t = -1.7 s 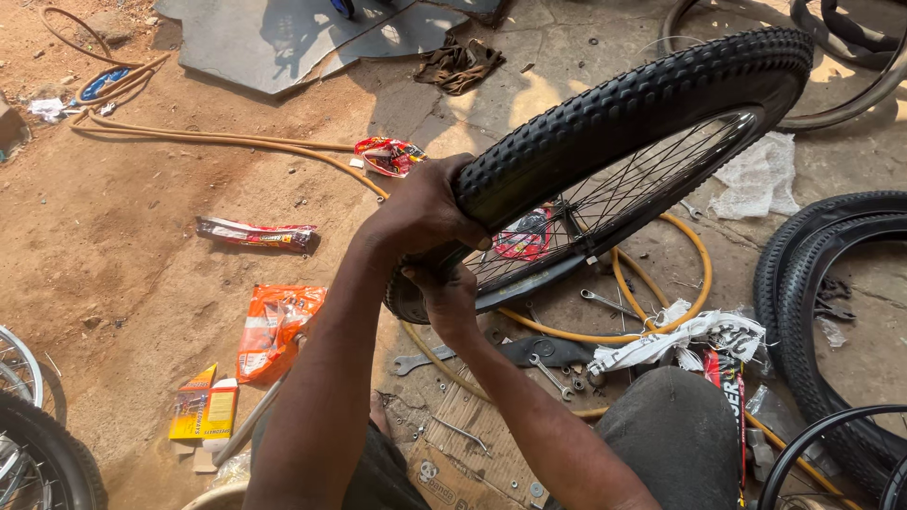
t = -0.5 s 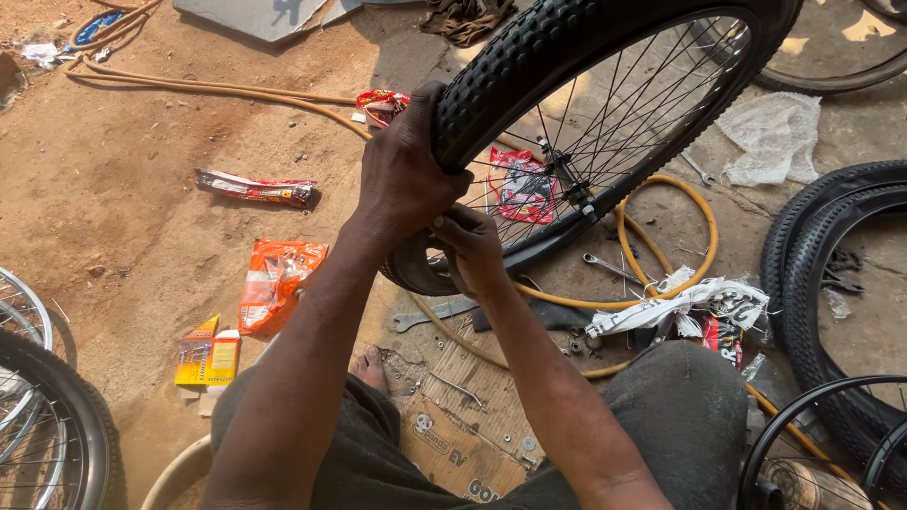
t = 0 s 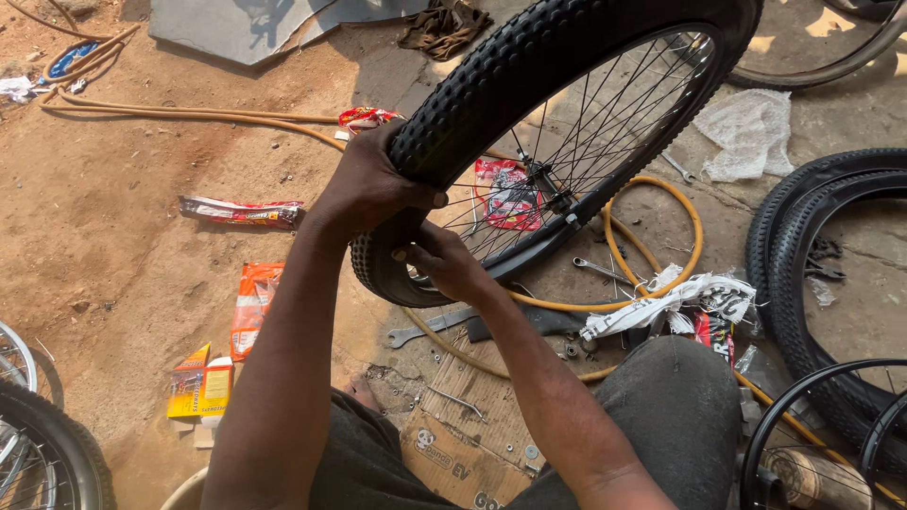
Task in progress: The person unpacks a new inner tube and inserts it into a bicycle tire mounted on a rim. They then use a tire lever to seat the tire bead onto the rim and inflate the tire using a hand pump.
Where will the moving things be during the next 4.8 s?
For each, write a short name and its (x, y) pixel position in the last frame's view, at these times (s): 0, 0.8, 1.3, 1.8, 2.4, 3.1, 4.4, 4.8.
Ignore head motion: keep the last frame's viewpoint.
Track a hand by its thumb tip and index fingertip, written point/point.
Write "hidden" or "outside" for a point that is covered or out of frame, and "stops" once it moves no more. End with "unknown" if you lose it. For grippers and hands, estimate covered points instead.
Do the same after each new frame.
bicycle wheel with knobby black tire: (550, 163) (529, 161) (541, 162) (559, 168) (552, 165) (557, 181) (546, 179) (555, 169)
metal tire lever: (456, 401) (456, 401) (456, 401) (456, 401) (456, 401) (456, 401) (437, 381) (447, 333)
left hand: (441, 201)/(431, 148) (423, 160)/(379, 84) (436, 169)/(411, 107) (460, 190)/(458, 134) (488, 172)/(438, 63) (441, 183)/(405, 117) (454, 178)/(408, 115) (444, 168)/(404, 115)
right hand: (398, 249)/(396, 232) (407, 209)/(415, 189) (407, 234)/(409, 216) (398, 247)/(403, 235) (415, 226)/(414, 221) (459, 195)/(461, 180) (459, 391)/(455, 385) (454, 323)/(449, 325)

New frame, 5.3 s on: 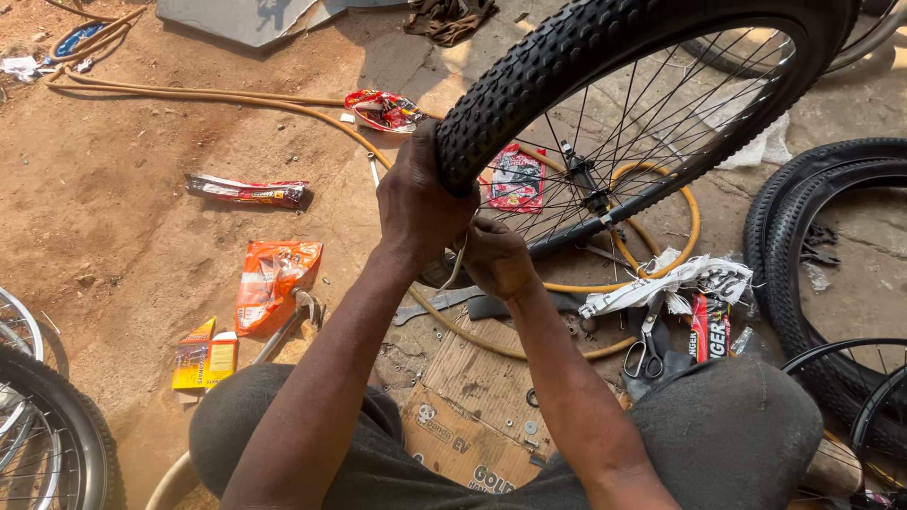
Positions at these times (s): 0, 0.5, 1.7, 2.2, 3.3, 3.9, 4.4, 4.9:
bicycle wheel with knobby black tire: (602, 149) (603, 154) (574, 160) (572, 165) (573, 158) (572, 167) (570, 164) (575, 170)
metal tire lever: (456, 265) (490, 222) (436, 231) (422, 239) (440, 239) (405, 253) (454, 253) (439, 246)
left hand: (466, 178)/(440, 128) (480, 185)/(445, 127) (442, 176)/(411, 119) (455, 189)/(432, 131) (435, 199)/(403, 157) (448, 213)/(420, 167) (445, 210)/(414, 158) (428, 210)/(406, 185)
right hand: (477, 224)/(458, 222) (505, 195)/(492, 214) (436, 243)/(431, 250) (424, 238)/(415, 246) (455, 246)/(464, 258) (403, 254)/(399, 263) (448, 259)/(440, 257) (451, 264)/(447, 257)

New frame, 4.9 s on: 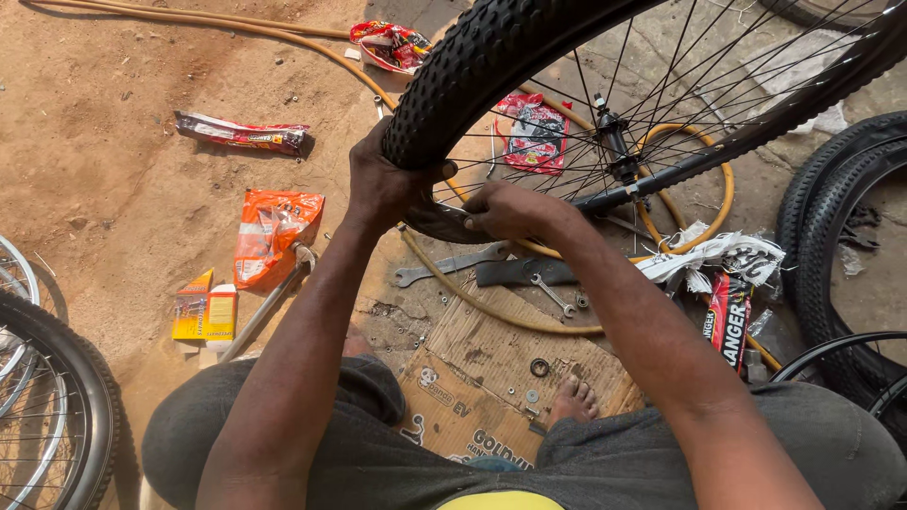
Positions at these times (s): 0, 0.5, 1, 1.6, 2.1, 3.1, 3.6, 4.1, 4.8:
bicycle wheel with knobby black tire: (621, 130) (604, 141) (608, 135) (616, 133) (636, 97) (627, 103) (630, 114) (633, 126) (620, 131)
metal tire lever: (458, 210) (417, 238) (470, 225) (464, 224) (456, 240) (470, 222) (464, 221) (474, 260) (488, 312)
left hand: (448, 169)/(425, 139) (450, 165)/(435, 142) (455, 169)/(428, 148) (461, 162)/(444, 146) (498, 160)/(448, 116) (473, 152)/(432, 95) (473, 163)/(433, 107) (481, 147)/(443, 104) (494, 130)/(452, 81)
right hand: (468, 229)/(465, 220) (405, 244)/(401, 251) (467, 237)/(467, 227) (492, 242)/(489, 242) (440, 244)/(437, 247) (478, 237)/(479, 232) (486, 228)/(486, 229) (410, 219)/(398, 220) (464, 239)/(485, 208)

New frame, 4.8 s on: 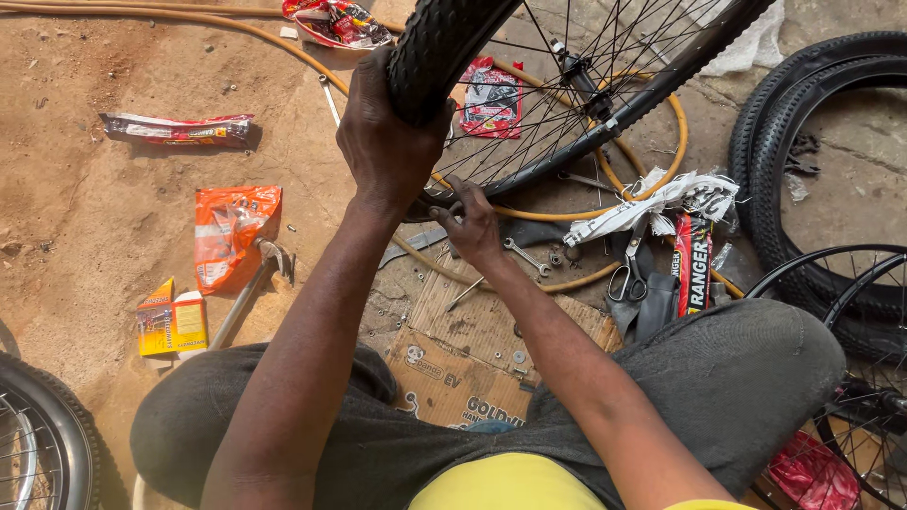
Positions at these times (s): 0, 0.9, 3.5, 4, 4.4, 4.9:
bicycle wheel with knobby black tire: (581, 85) (577, 81) (583, 105) (588, 84) (565, 58) (585, 48)
left hand: (449, 101)/(395, 52) (503, 76)/(472, 2) (460, 180)/(400, 133) (483, 155)/(445, 88) (458, 133)/(414, 98) (490, 153)/(475, 124)
right hand: (436, 218)/(452, 182) (475, 123)/(469, 101) unknown

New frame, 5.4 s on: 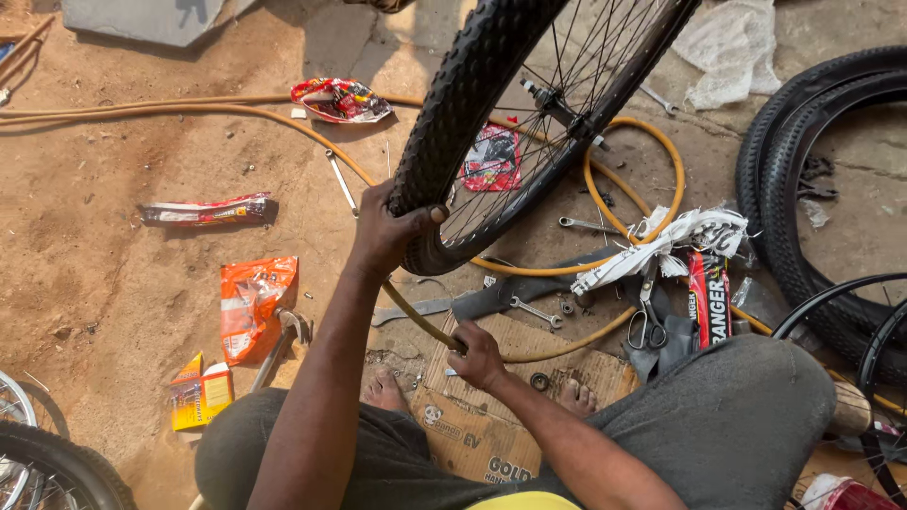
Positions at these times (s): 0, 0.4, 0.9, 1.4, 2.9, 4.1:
bicycle wheel with knobby black tire: (550, 111) (600, 124) (588, 127) (583, 125) (575, 127) (577, 138)
orange air hose with brass nozzle: (546, 272) (554, 289) (556, 331) (545, 341) (589, 273) (571, 286)
left hand: (438, 216)/(432, 203) (506, 205)/(489, 183) (481, 216)/(473, 192) (454, 212)/(450, 194) (438, 222)/(443, 192) (439, 208)/(466, 182)
right hand: (450, 354)/(456, 345) (451, 403)/(457, 398) (543, 273)/(497, 271) (557, 274)/(496, 310) (489, 258)/(497, 250) (473, 220)/(484, 230)

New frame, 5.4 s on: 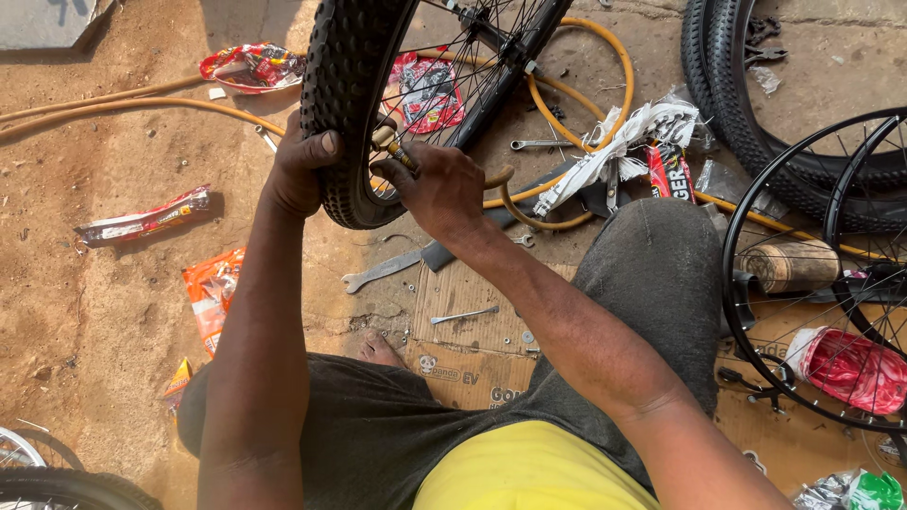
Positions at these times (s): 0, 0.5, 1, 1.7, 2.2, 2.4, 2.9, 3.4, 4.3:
bicycle wheel with knobby black tire: (446, 57) (458, 37) (458, 18) (458, 8) (448, 9) (438, 21) (429, 50) (439, 19) (426, 94)
orange air hose with brass nozzle: (513, 198) (521, 198) (522, 195) (525, 191) (523, 194) (518, 194) (511, 202) (515, 196) (533, 201)
left hand: (334, 142)/(361, 103) (333, 144)/(362, 104) (329, 147)/(359, 105) (326, 144)/(357, 106) (322, 146)/(352, 107) (321, 148)/(355, 107) (327, 160)/(361, 125) (328, 154)/(354, 110) (373, 107)/(342, 66)
right hand: (373, 170)/(410, 174) (372, 165)/(408, 171) (370, 167)/(409, 172) (369, 164)/(407, 168) (368, 162)/(407, 168) (369, 164)/(406, 169) (370, 175)/(400, 169) (370, 167)/(401, 169) (407, 133)/(425, 143)

